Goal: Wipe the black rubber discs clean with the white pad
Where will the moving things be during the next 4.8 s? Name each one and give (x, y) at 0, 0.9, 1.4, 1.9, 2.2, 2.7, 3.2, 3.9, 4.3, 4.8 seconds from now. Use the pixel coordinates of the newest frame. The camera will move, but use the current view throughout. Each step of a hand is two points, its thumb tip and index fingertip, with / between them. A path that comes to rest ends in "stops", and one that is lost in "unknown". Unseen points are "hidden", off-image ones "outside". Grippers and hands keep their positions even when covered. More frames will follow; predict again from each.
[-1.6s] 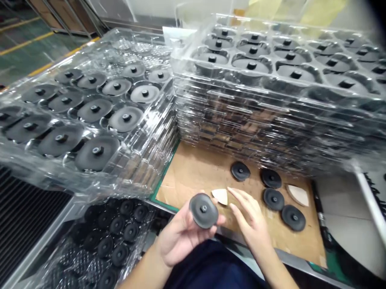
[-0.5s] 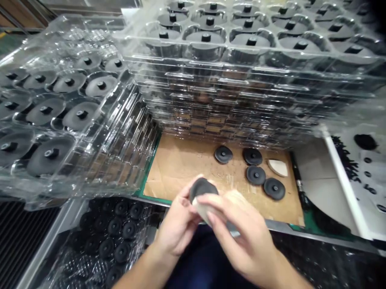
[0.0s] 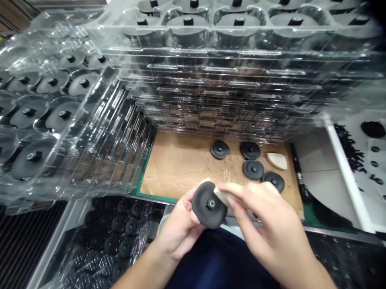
black rubber disc: (210, 205) (194, 204) (193, 206) (197, 225) (187, 212) (195, 215) (192, 204) (189, 192) (186, 205) (184, 209)
white wedge-shaped pad: (222, 196) (200, 193) (187, 192) (203, 191) (208, 191) (189, 197) (183, 200) (176, 205) (192, 222) (212, 183)
left hand: (211, 218)/(208, 183) (181, 215)/(201, 183) (190, 206)/(197, 181) (196, 216)/(209, 193) (172, 221)/(199, 190) (189, 221)/(208, 194) unknown
right hand: (229, 205)/(214, 195) (220, 194)/(213, 189) (194, 205)/(179, 195) (205, 203)/(186, 208) (214, 187)/(206, 182) (199, 208)/(179, 211) (195, 203)/(176, 201) (193, 213)/(177, 200) (199, 220)/(183, 215) (215, 180)/(206, 176)

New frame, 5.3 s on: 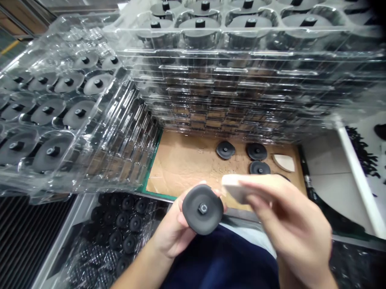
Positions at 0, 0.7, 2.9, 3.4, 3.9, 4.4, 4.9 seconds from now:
black rubber disc: (203, 210) (192, 191) hidden hidden hidden hidden (198, 212)
white wedge-shaped pad: (238, 188) (223, 197) (190, 221) (189, 208) (219, 183) (184, 196) (191, 193)
left hand: (195, 219)/(207, 187) (183, 199)/(191, 175) unknown
right hand: (236, 195)/(224, 184) (228, 199)/(219, 194) (220, 228)/(191, 226) (200, 216)/(179, 220) (218, 184)/(212, 178) (197, 208)/(182, 197) (201, 191)/(184, 194)

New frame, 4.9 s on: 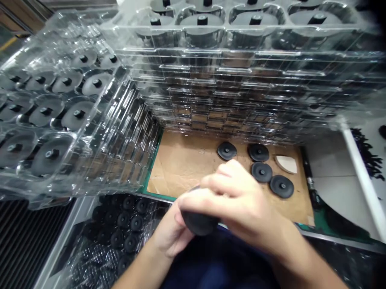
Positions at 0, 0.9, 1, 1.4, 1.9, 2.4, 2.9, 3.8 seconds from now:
black rubber disc: (200, 217) (203, 210) (199, 221) (189, 199) (194, 200) (201, 203) stops
white wedge-shaped pad: (193, 197) (204, 192) (172, 204) (182, 210) (196, 220) (216, 195) (177, 197) (213, 176)
left hand: (187, 214)/(207, 190) (200, 212)/(214, 196) (197, 210)/(208, 191) (181, 208)/(189, 178) (201, 208)/(200, 181) (200, 217)/(201, 183) unknown
right hand: (203, 196)/(186, 198) (206, 198)/(190, 197) (199, 204)/(179, 206) (216, 189)/(209, 188) (196, 214)/(182, 206) (224, 202)/(209, 191) (202, 194)/(184, 194) (224, 182)/(218, 175)

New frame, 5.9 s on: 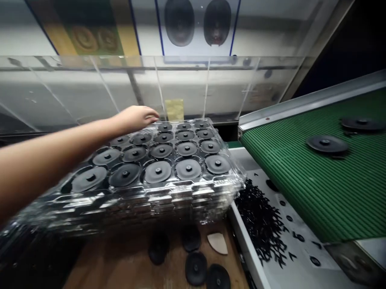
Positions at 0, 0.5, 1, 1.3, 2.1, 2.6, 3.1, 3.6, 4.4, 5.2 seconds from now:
black rubber disc: hidden hidden (268, 237) hidden outside outside outside outside outside outside

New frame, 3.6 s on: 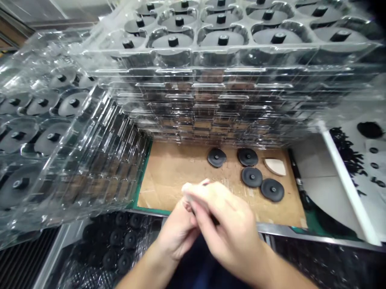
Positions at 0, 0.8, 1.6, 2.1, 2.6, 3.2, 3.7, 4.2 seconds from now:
white wedge-shaped pad: (192, 197) (211, 217) (221, 195) (195, 193) (200, 229) (211, 202) (198, 234) (215, 214)
black rubber disc: (192, 197) (198, 199) (193, 194) (204, 214) (196, 206) (189, 195) (189, 208) (201, 221)
left hand: (206, 213)/(207, 185) (193, 209)/(195, 179) (185, 197)/(189, 177) (207, 212)/(206, 190) (201, 221)/(195, 182) (186, 202)/(184, 176) (199, 212)/(195, 186) (203, 235)/(203, 194)
right hand: (204, 210)/(189, 199) (219, 209)/(208, 206) (222, 195)/(216, 188) (203, 205)/(190, 195) (212, 230)/(200, 219) (215, 201)/(211, 196) (198, 222)/(182, 216) (229, 220)/(209, 213)

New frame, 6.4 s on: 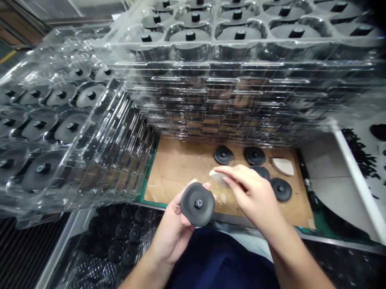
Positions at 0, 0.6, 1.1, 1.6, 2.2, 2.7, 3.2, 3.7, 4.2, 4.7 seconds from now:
white wedge-shaped pad: (218, 177) (201, 226) (226, 208) (193, 209) (224, 201) (207, 204) (221, 198) (229, 195) (189, 205) (185, 223)
black rubber disc: (198, 204) (197, 203) (209, 214) (212, 230) (206, 215) (211, 222) (206, 214) (201, 206) (203, 222) (204, 241)
left hand: (194, 220)/(198, 184) (203, 216)/(199, 182) (206, 233)/(207, 188) (206, 232)/(219, 207) (187, 225)/(210, 192) (214, 225)/(216, 195) unknown
right hand: (222, 184)/(208, 180) (197, 220)/(183, 210) (238, 213)/(221, 200) (218, 215)/(193, 213) (224, 202)/(219, 194) (218, 220)/(196, 222) (213, 216)/(193, 222) (226, 196)/(221, 187) (204, 218)/(188, 209) (205, 223)/(190, 221)

